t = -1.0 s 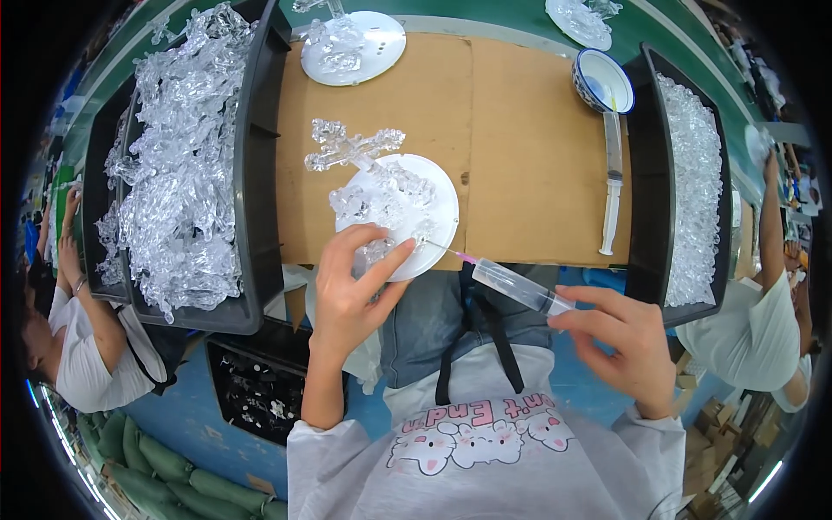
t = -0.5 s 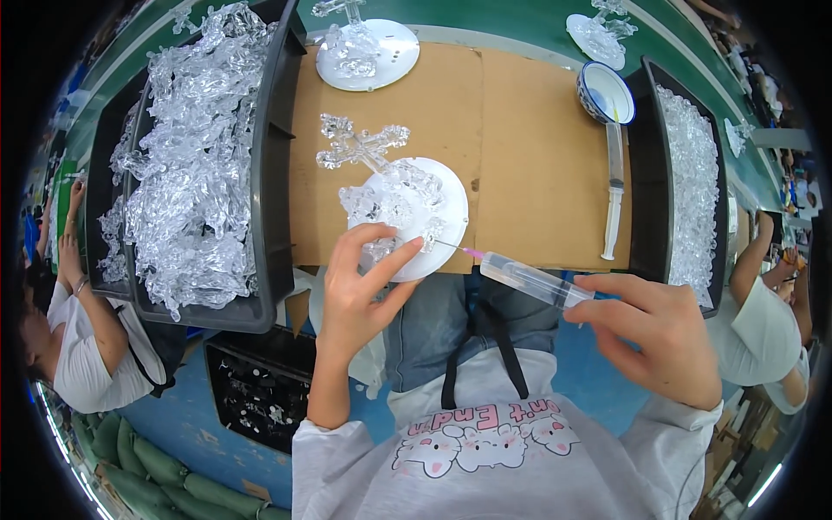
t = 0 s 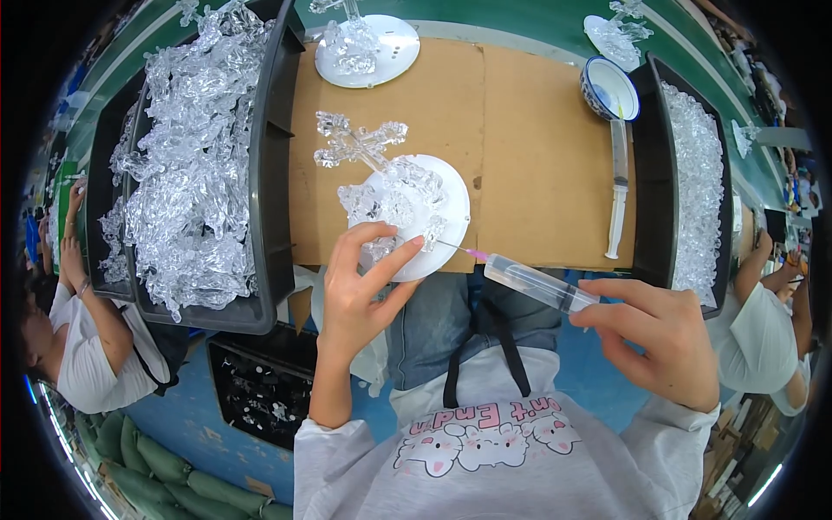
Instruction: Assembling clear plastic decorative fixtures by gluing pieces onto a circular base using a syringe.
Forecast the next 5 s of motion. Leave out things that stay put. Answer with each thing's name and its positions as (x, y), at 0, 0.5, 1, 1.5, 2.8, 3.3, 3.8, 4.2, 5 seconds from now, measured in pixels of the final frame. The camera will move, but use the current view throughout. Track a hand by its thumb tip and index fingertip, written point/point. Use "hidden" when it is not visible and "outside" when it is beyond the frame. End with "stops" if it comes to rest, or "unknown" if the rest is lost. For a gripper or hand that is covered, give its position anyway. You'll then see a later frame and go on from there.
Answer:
white round base with clear cross ornament: (404, 212) (404, 213) (402, 212) (401, 213) (410, 212) (410, 214) (409, 227) (392, 240) (377, 244)
syringe with pink needle: (539, 286) (545, 279) (552, 268) (542, 252) (543, 253) (544, 253) (570, 272) (529, 277) (525, 280)
left hand: (408, 281)/(417, 243) (410, 281)/(416, 243) (405, 283)/(412, 244) (403, 284)/(411, 247) (413, 284)/(422, 247) (418, 283)/(428, 247) (411, 287)/(429, 262) (386, 298)/(408, 283) (377, 299)/(380, 297)
right hand: (614, 332)/(589, 323) (614, 327)/(596, 315) (620, 312)/(603, 300) (615, 294)/(594, 282) (612, 296)/(592, 284) (612, 291)/(591, 280) (625, 317)/(610, 302) (565, 320)/(560, 307) (573, 314)/(559, 299)

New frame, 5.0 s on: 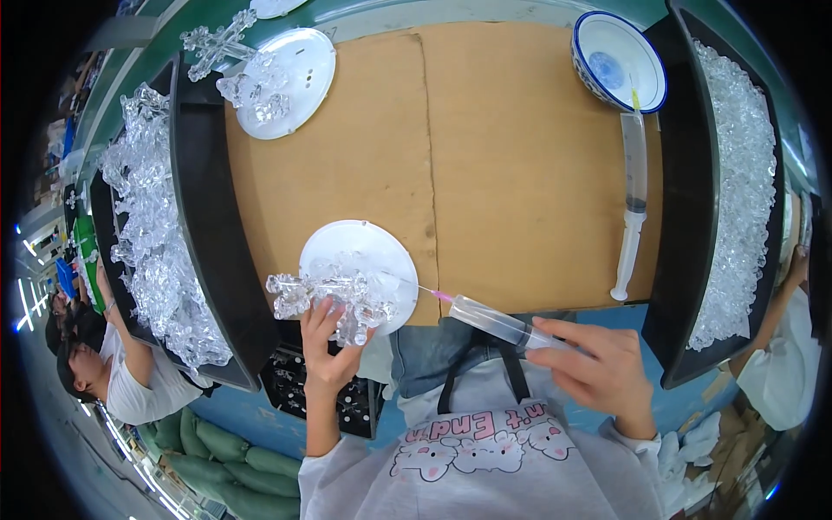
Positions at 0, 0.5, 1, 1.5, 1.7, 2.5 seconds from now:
white round base with clear cross ornament: (356, 279) (356, 278) (360, 277) (366, 261) (375, 243) (422, 104)
syringe with pink needle: (504, 328) (497, 314) (497, 313) (526, 283) (534, 289) (565, 264)
left hand: (366, 330)/(364, 334) (355, 333)/(359, 331) (356, 333)/(366, 329) (358, 322)/(379, 306) (371, 307)/(392, 286) outside
right hand: (560, 365)/(538, 357) (556, 351)/(535, 345) (553, 347)/(538, 345) (566, 333)/(557, 328) (565, 336)/(561, 328) (571, 307)/(577, 289)

